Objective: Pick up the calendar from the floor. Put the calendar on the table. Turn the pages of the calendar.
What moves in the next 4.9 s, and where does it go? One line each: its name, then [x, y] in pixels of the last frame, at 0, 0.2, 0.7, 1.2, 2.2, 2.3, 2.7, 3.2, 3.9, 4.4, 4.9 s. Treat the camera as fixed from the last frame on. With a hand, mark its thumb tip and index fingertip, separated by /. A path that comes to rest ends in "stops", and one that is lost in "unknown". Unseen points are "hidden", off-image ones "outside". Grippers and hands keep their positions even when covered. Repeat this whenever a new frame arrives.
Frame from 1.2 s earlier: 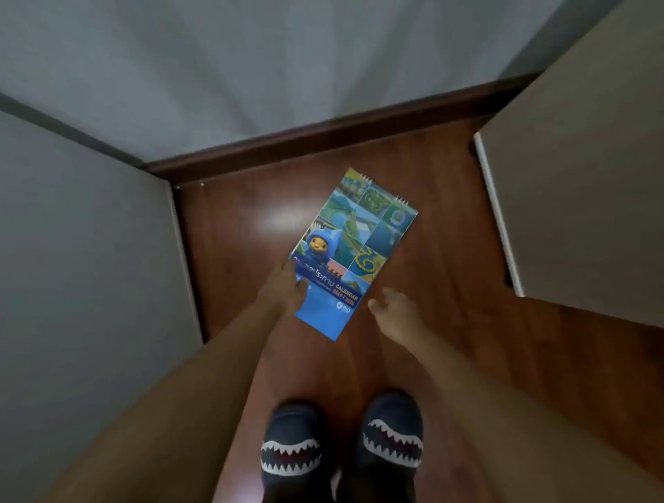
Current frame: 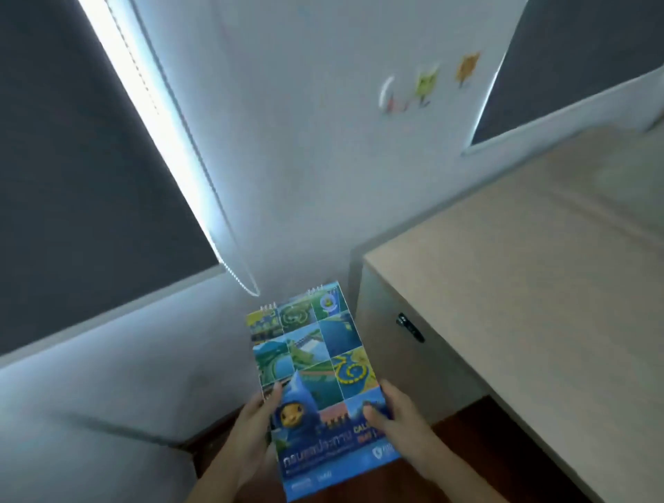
blue spiral-bound desk calendar: [317, 384] [399, 339] outside outside outside outside outside outside outside outside outside
left hand: [284, 392]/[298, 396] [367, 342]/[375, 348] outside outside outside outside outside outside outside outside outside
right hand: [361, 410]/[361, 390] [473, 396]/[465, 353] outside outside outside outside outside outside outside outside outside

